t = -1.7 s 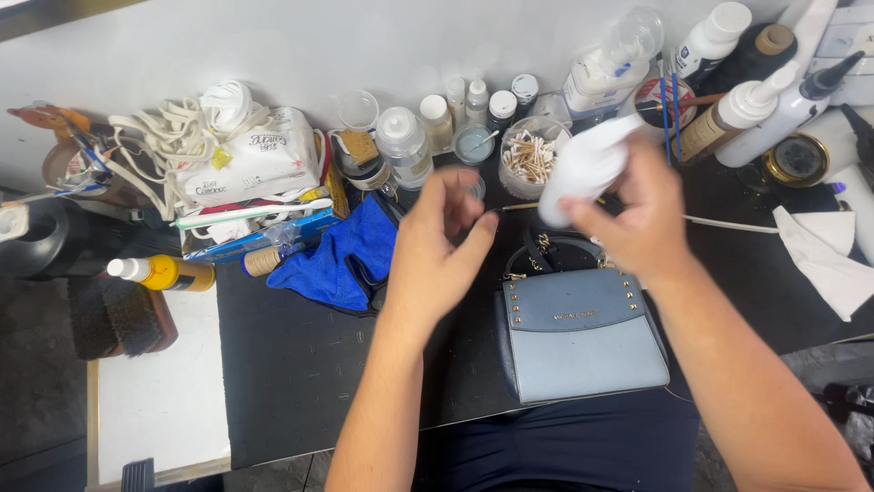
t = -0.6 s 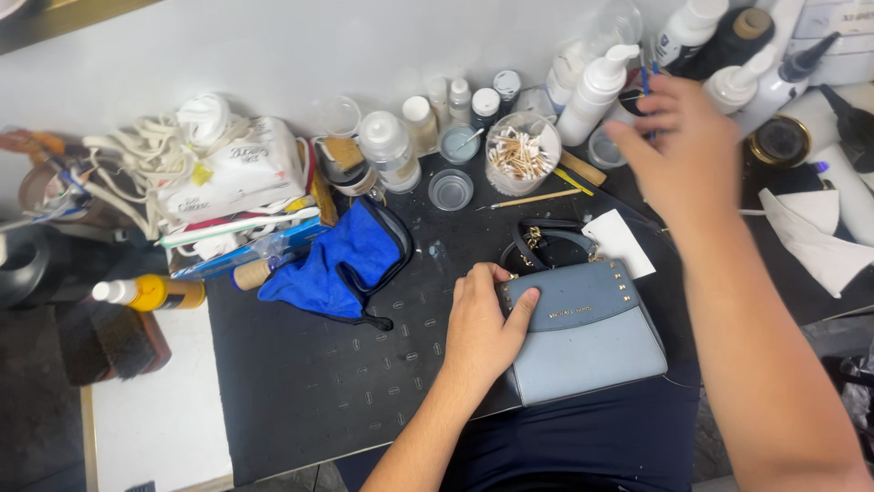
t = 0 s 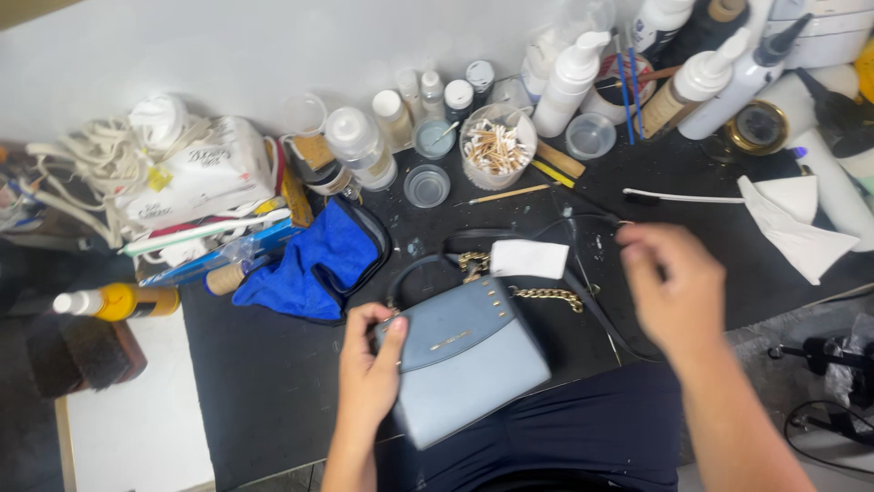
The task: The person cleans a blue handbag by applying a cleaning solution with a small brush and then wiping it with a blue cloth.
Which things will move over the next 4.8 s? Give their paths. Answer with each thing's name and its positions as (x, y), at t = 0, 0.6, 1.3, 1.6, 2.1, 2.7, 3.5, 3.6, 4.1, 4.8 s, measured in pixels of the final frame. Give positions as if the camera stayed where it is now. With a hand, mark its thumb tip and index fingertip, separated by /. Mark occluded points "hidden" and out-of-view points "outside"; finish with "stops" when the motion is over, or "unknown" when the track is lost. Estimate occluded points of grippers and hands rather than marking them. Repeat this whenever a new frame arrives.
blue handbag: (462, 358) (422, 370) (437, 379) stops
dark shoulder strap with gold chain: (574, 284) (541, 281) (509, 250) (460, 262) (439, 276) (505, 249) (478, 227) (423, 227) (178, 198) (278, 356)
small white brush with black bristles: (683, 198) (620, 263) (515, 313) (467, 321) (533, 277) (602, 257) (444, 372) (483, 307) (386, 328) (417, 332)
left hand: (403, 322)/(390, 319) (368, 321)/(351, 315) (421, 265)/(406, 276) (386, 243)/(380, 253) (340, 238)/(337, 227) (422, 279)/(417, 248) (454, 246)/(447, 245) (384, 218)/(388, 236) (178, 205)/(241, 235) (213, 363)/(240, 360)
right hand: (627, 255)/(625, 237) (618, 275)/(636, 260) (532, 308)/(538, 288) (468, 337)/(477, 288) (529, 299)/(555, 249) (598, 257)/(598, 243) (506, 246)/(509, 210) (514, 233)/(526, 187) (412, 341)/(391, 269) (473, 293)/(448, 308)

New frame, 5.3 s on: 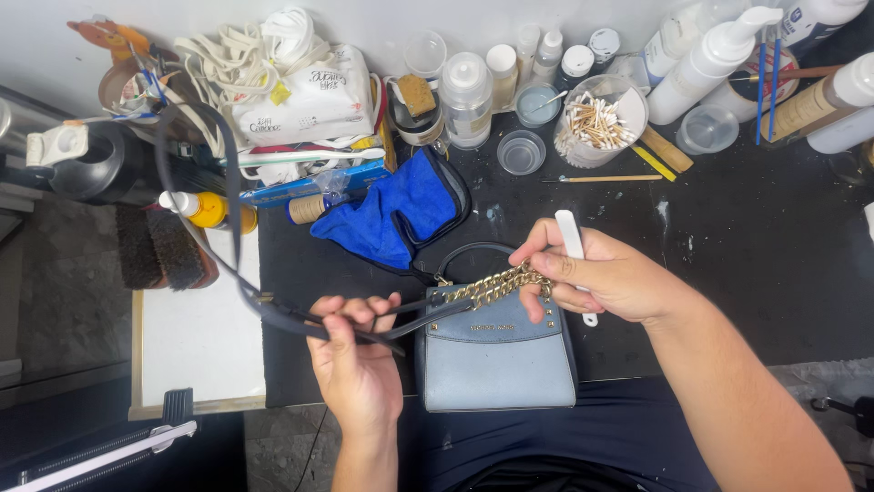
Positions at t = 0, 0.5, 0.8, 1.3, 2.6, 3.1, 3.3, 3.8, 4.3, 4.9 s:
dark shoulder strap with gold chain: (335, 324) (326, 358) (348, 339) (321, 349) (351, 331) (353, 328) (352, 330) (302, 318) (347, 297) (333, 297)
small white brush with black bristles: (576, 260) (561, 259) (539, 246) (531, 251) (575, 270) (574, 266) (576, 254) (524, 236) (591, 254) (596, 293)
left hand: (328, 321)/(341, 304) (284, 368)/(286, 346) (363, 351)/(356, 320) (456, 287)/(453, 243) (506, 290)/(512, 284) (496, 276)/(506, 264) (499, 276)/(506, 262) (430, 254)/(422, 242) (342, 268)/(322, 241) (420, 298)/(424, 276)
right hand: (539, 256)/(515, 268) (525, 260)/(513, 269) (507, 239)/(502, 252) (498, 263)/(492, 260) (524, 285)/(526, 256) (523, 284)/(519, 253) (525, 278)/(518, 254) (495, 250)/(495, 231) (574, 271)/(589, 261) (549, 316)/(564, 295)

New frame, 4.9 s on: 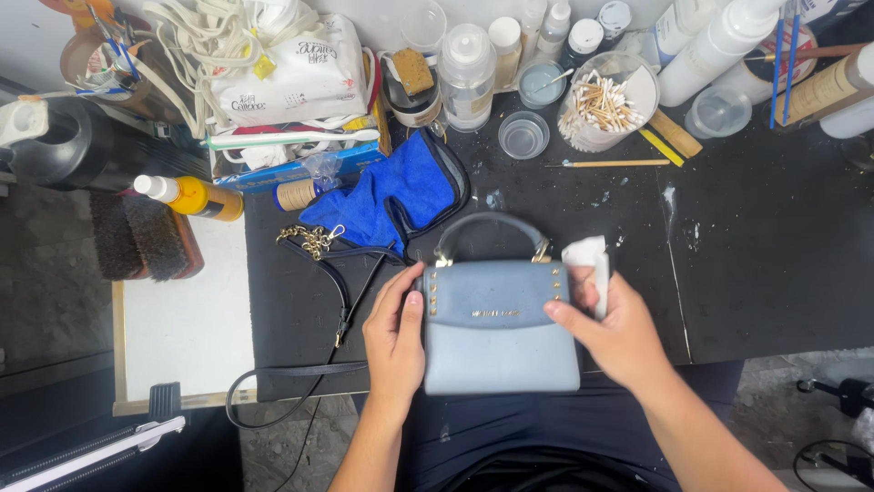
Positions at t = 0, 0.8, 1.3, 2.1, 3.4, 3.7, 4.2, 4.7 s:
blue handbag: (498, 327) (548, 291) (530, 327) (481, 339) (484, 291) (478, 286) (465, 295) (445, 291)
small white brush with black bristles: (602, 284) (645, 241) (612, 250) (550, 253) (586, 220) (604, 214) (572, 172) (542, 142)
left hand: (416, 291)/(420, 267) (367, 295)/(369, 282) (447, 276)/(471, 275) (434, 217)/(438, 213) (442, 209)/(477, 210) (410, 185)/(454, 205) (424, 194)/(453, 197) (428, 215)/(463, 202)
right hand: (551, 308)/(568, 286) (602, 272)/(623, 258) (579, 285)/(599, 270) (508, 289)/(508, 249) (565, 247)/(569, 231) (593, 222)/(583, 215) (589, 199)/(589, 183) (547, 159)/(553, 143)

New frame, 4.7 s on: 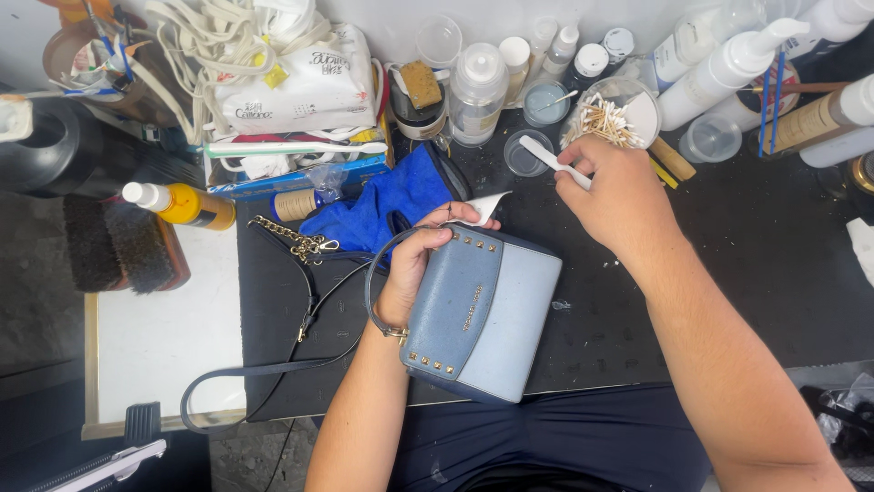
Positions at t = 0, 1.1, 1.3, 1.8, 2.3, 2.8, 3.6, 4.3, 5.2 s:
small white brush with black bristles: (554, 163) (555, 194) (568, 303) (570, 287) (578, 308) (572, 327) (554, 344) (524, 346) (585, 224)
left hand: (443, 230)/(475, 218) (436, 223)/(461, 214) (444, 223)/(463, 212) (459, 226)/(464, 213) (460, 224)/(465, 212) (458, 223)/(465, 212) (459, 222)/(466, 212) (456, 224)/(465, 213) (469, 232)/(479, 224)
right hand: (559, 179)/(564, 164) (570, 225)/(567, 198) (575, 311)/(561, 289) (577, 308)/(562, 282) (584, 329)/(570, 310) (581, 337)/(568, 319) (573, 342)/(563, 326) (550, 350)/(539, 337) (571, 249)/(571, 229)

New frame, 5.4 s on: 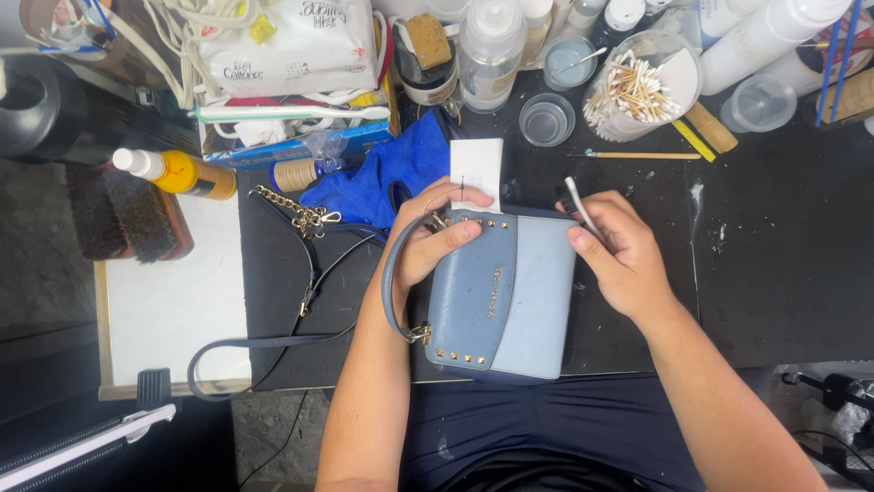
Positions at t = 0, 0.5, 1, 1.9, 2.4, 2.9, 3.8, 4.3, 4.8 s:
blue handbag: (501, 291) (496, 289) (495, 296) (506, 306) (500, 305) (525, 292) (506, 280) (498, 288) (457, 331)
small white brush with black bristles: (582, 209) (533, 249) (508, 237) (486, 227) (503, 196) (532, 178) (621, 231) (622, 237) (524, 159)
left hand: (476, 228)/(483, 204) (428, 180)/(468, 194) (441, 188)/(481, 202) (463, 196)/(485, 217) (468, 196)/(480, 199) (526, 301)/(472, 223) (447, 258)/(457, 237) (487, 228)/(492, 243) (426, 319)/(425, 282)
right hand: (569, 232)/(565, 213) (518, 235)/(516, 210) (512, 252)/(523, 223) (477, 275)/(487, 214) (477, 259)/(486, 209) (511, 229)/(513, 189) (608, 238)/(606, 233) (600, 245)/(588, 204) (514, 203)/(492, 201)

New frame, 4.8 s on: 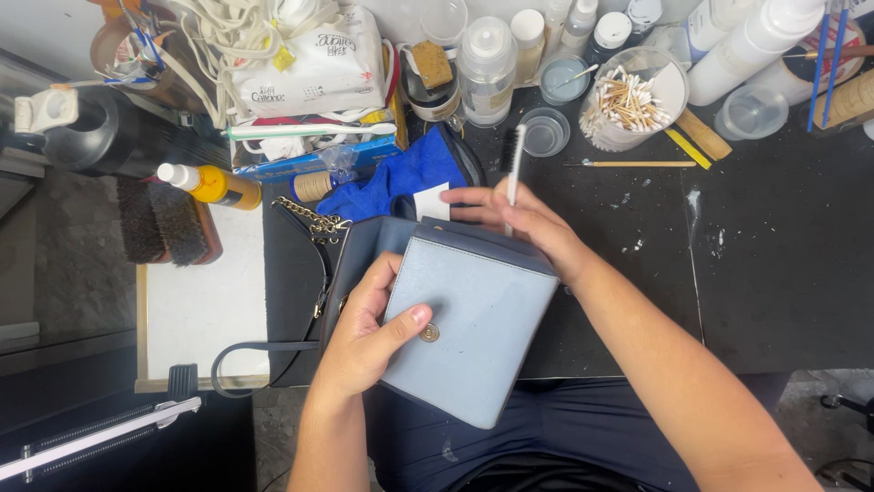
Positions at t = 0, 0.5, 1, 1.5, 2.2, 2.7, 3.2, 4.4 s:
blue handbag: (455, 323) (460, 326) (485, 279) (478, 280) (479, 319) (474, 294) (497, 279) (498, 273)
small white brush with black bristles: (515, 167) (463, 208) (616, 188) (557, 143) (434, 197) (488, 191) (560, 168) (561, 139)
left hand: (425, 309)/(427, 278) (410, 312)/(426, 280) (435, 226)/(475, 215) (404, 241)/(466, 216) (381, 314)/(462, 261) (372, 256)/(451, 216) (454, 236)/(486, 217) (458, 221)/(488, 214)
right hand: (506, 205)/(488, 205) (498, 211)/(458, 241) (638, 224)/(630, 217) (560, 166)/(568, 146) (477, 209)/(453, 233) (540, 187)/(500, 222) (585, 193)/(586, 186) (573, 155)/(584, 147)

